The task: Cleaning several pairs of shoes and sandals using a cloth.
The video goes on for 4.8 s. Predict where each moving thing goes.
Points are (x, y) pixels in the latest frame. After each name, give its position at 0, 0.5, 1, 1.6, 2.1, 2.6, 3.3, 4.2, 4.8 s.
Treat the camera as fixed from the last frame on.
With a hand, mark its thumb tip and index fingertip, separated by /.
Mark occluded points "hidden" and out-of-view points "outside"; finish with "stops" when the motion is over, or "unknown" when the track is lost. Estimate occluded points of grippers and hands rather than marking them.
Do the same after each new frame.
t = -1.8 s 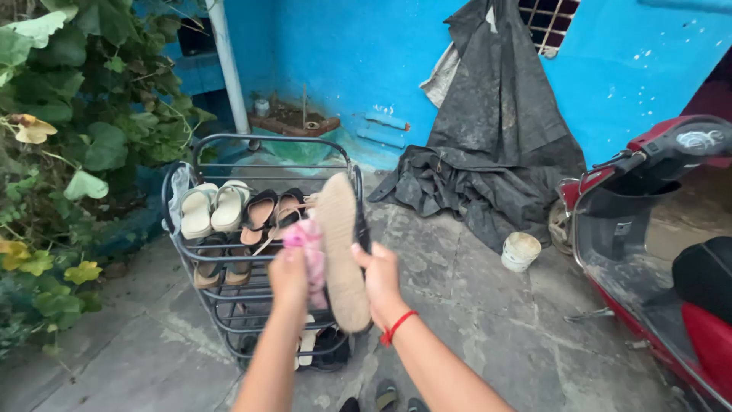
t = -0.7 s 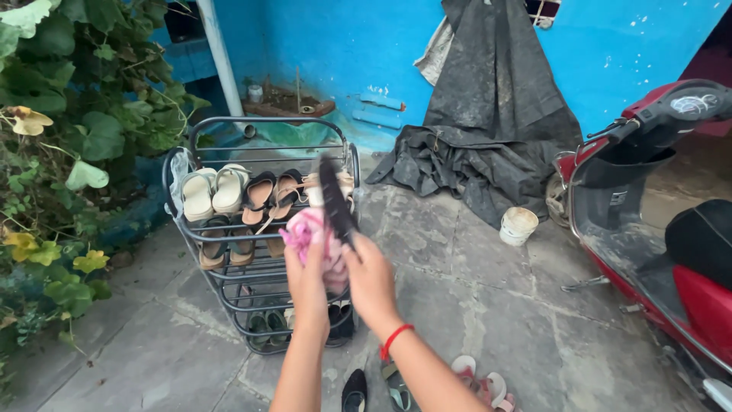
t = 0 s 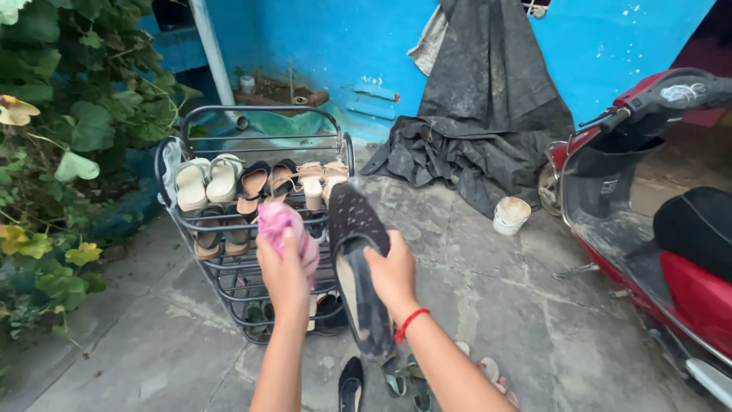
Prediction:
black studded flat shoe: (360, 269) (334, 281) (332, 284) (325, 284) (344, 293) (348, 292) (342, 251) (332, 260) (336, 245)
pink striped cloth: (286, 235) (273, 233) (278, 242) (286, 242) (320, 252) (239, 273) (280, 241) (298, 225) (348, 249)
left hand: (290, 231)/(279, 224) (282, 247)/(260, 223) (284, 259)/(264, 240) (292, 249)/(270, 236) (320, 269)/(303, 244) (243, 271)/(234, 275) (281, 246)/(271, 243) (307, 255)/(297, 208) (349, 276)/(351, 248)
right hand: (368, 247)/(378, 239) (344, 266)/(353, 242) (337, 277)/(341, 250) (338, 293)/(335, 268) (344, 277)/(347, 264) (355, 273)/(361, 254) (355, 239)/(364, 220) (328, 261)/(339, 243) (360, 233)/(351, 243)

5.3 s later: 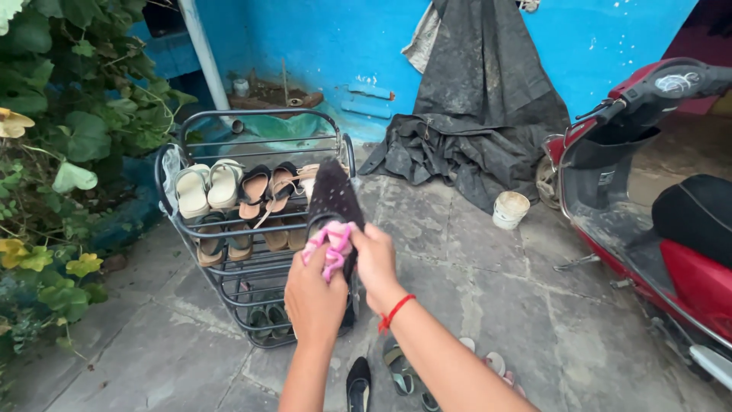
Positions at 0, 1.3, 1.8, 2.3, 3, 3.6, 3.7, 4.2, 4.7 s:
black studded flat shoe: (335, 223) (335, 225) (343, 231) (336, 228) (333, 253) (322, 240) (326, 242) (331, 254) (344, 216)
pink striped cloth: (332, 245) (309, 253) (314, 240) (298, 243) (341, 266) (309, 222) (306, 218) (322, 226) (348, 230)
left hand: (333, 267)/(329, 244) (312, 263)/(304, 256) (321, 245)/(311, 236) (315, 249)/(276, 231) (345, 288)/(339, 258) (317, 222)/(286, 211) (312, 219)/(287, 216) (322, 232)/(300, 201) (336, 260)/(346, 221)
right hand: (352, 225)/(346, 239) (347, 235)/(343, 232) (322, 254)/(367, 215) (331, 241)/(363, 199) (355, 241)/(360, 239) (334, 230)/(340, 217) (337, 229)/(344, 222) (340, 231)/(339, 236) (359, 219)/(349, 220)

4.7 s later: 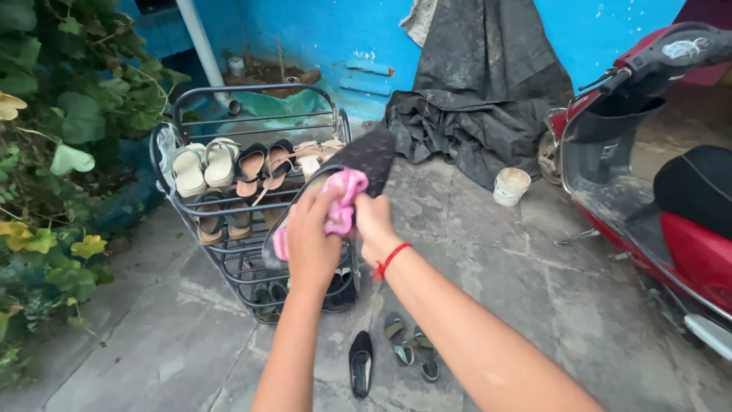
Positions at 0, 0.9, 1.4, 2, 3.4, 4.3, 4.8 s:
black studded flat shoe: (337, 189) (355, 199) (345, 195) (342, 213) (348, 241) (344, 238) (370, 198)
pink striped cloth: (340, 201) (340, 206) (336, 215) (293, 194) (343, 180) (286, 237) (335, 244)
left hand: (329, 232)/(337, 192) (338, 227)/(339, 191) (338, 237)/(342, 194) (281, 204)/(291, 175) (329, 212)/(337, 152) (267, 262)/(261, 224) (331, 274)/(333, 238)
right hand: (351, 191)/(342, 193) (351, 216)/(353, 209) (354, 210)/(350, 198) (357, 217)/(362, 200) (347, 206)/(338, 200) (350, 231)/(343, 227) (381, 194)/(374, 189)

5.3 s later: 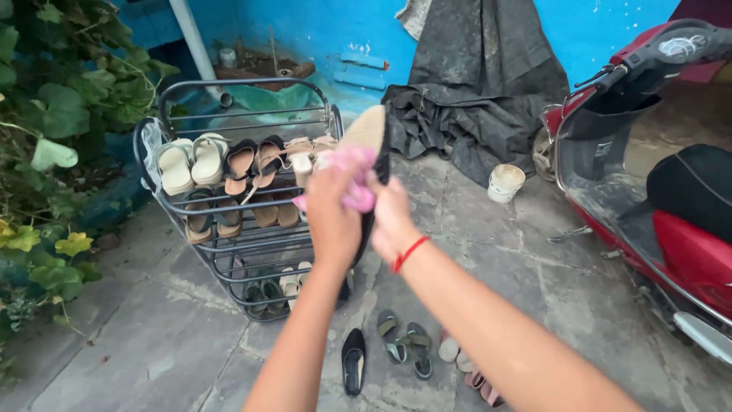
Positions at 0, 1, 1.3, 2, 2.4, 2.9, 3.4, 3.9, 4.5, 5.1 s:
black studded flat shoe: (366, 172) (395, 153) (380, 174) (357, 207) (347, 205) (348, 212) (351, 214) (365, 211) (376, 202) (377, 205)
pink striped cloth: (347, 177) (306, 237) (323, 200) (326, 234) (339, 200) (315, 197) (339, 220) (311, 239) (352, 216) (328, 235)
left hand: (353, 195)/(359, 161) (310, 259)/(304, 222) (323, 229)/(322, 184) (324, 254)/(335, 218) (326, 231)/(333, 183) (320, 216)/(279, 179) (335, 239)/(338, 207) (284, 246)/(285, 230) (368, 231)/(326, 196) (322, 258)/(325, 218)
right hand: (370, 171)/(364, 170) (412, 150)/(410, 139) (373, 191)/(380, 179) (362, 200)/(350, 209) (357, 209)/(346, 210) (345, 225)/(343, 222) (357, 222)/(349, 222) (376, 213)/(373, 211) (370, 214)/(366, 228) (388, 203)/(386, 202)

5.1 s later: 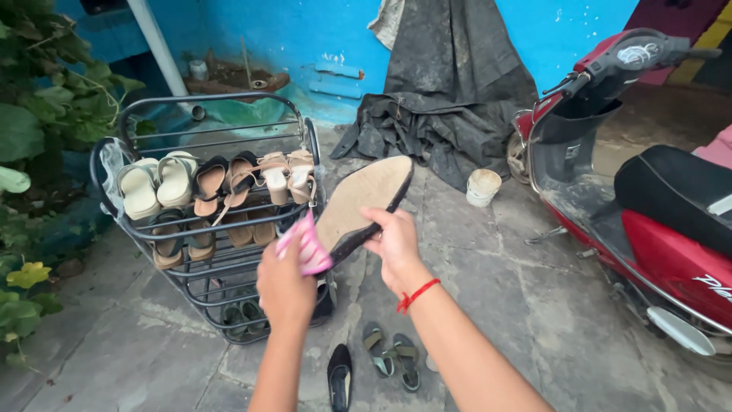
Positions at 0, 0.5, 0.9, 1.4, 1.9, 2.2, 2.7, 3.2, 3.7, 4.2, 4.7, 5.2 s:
black studded flat shoe: (355, 212) (343, 218) (342, 199) (346, 211) (340, 207) (359, 223) (401, 270) (380, 321) (381, 343) (395, 345) (384, 348) (384, 348)
black studded flat shoe: (340, 378) (340, 378) (340, 378) (340, 378) (340, 378) (340, 378) (340, 378) (340, 378) (340, 378) (340, 378) (345, 355) (336, 364)
pink striped cloth: (305, 245) (332, 178) (296, 234) (273, 247) (275, 248) (314, 260) (313, 288) (338, 318) (329, 350) (355, 354) (404, 341) (423, 335)
left hand: (300, 270)/(301, 228) (318, 214)/(331, 161) (287, 250)/(285, 222) (266, 242)/(269, 239) (278, 242)/(252, 223) (314, 258)/(312, 241) (313, 286)/(306, 279) (334, 327)/(331, 312) (334, 356)/(323, 352) (361, 360)/(343, 358) (372, 366)/(346, 358) (370, 351)/(340, 349)
right hand: (366, 210)/(364, 208) (338, 229)/(330, 232) (351, 196)/(347, 193) (362, 208)/(364, 208) (358, 211)/(363, 212) (361, 216)/(359, 217) (396, 272)/(399, 251) (378, 328)/(378, 305) (374, 346)/(372, 344) (379, 354)/(381, 347) (399, 329)/(399, 325) (419, 326)/(418, 322)

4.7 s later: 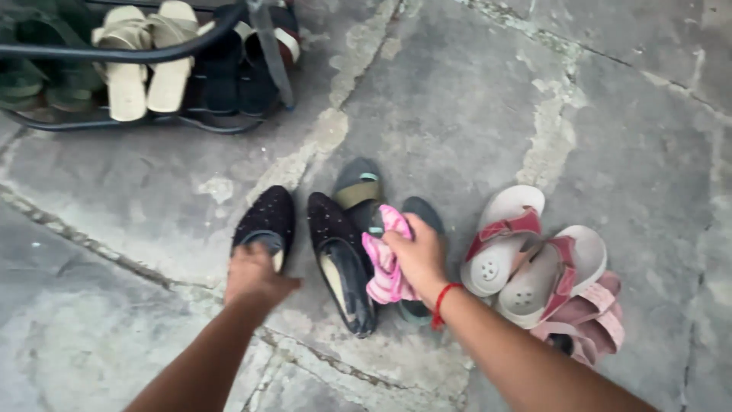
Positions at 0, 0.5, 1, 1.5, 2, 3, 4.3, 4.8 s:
black studded flat shoe: (341, 263) (341, 263) (307, 238) (223, 216) hidden hidden hidden hidden
black studded flat shoe: (263, 243) (254, 250) (248, 236) (119, 87) hidden hidden hidden hidden
pink striped cloth: (389, 261) (437, 260) (441, 257) (282, 79) hidden hidden hidden hidden
left hand: (304, 285)/(262, 249) (320, 247)/(257, 227) (275, 232)/(260, 237) (225, 130)/(217, 114) (20, 6)/outside outside/(63, 108) unknown
right hand: (387, 235)/(391, 224) (435, 241)/(435, 228) (440, 238)/(438, 224) (268, 152)/(224, 74) unknown

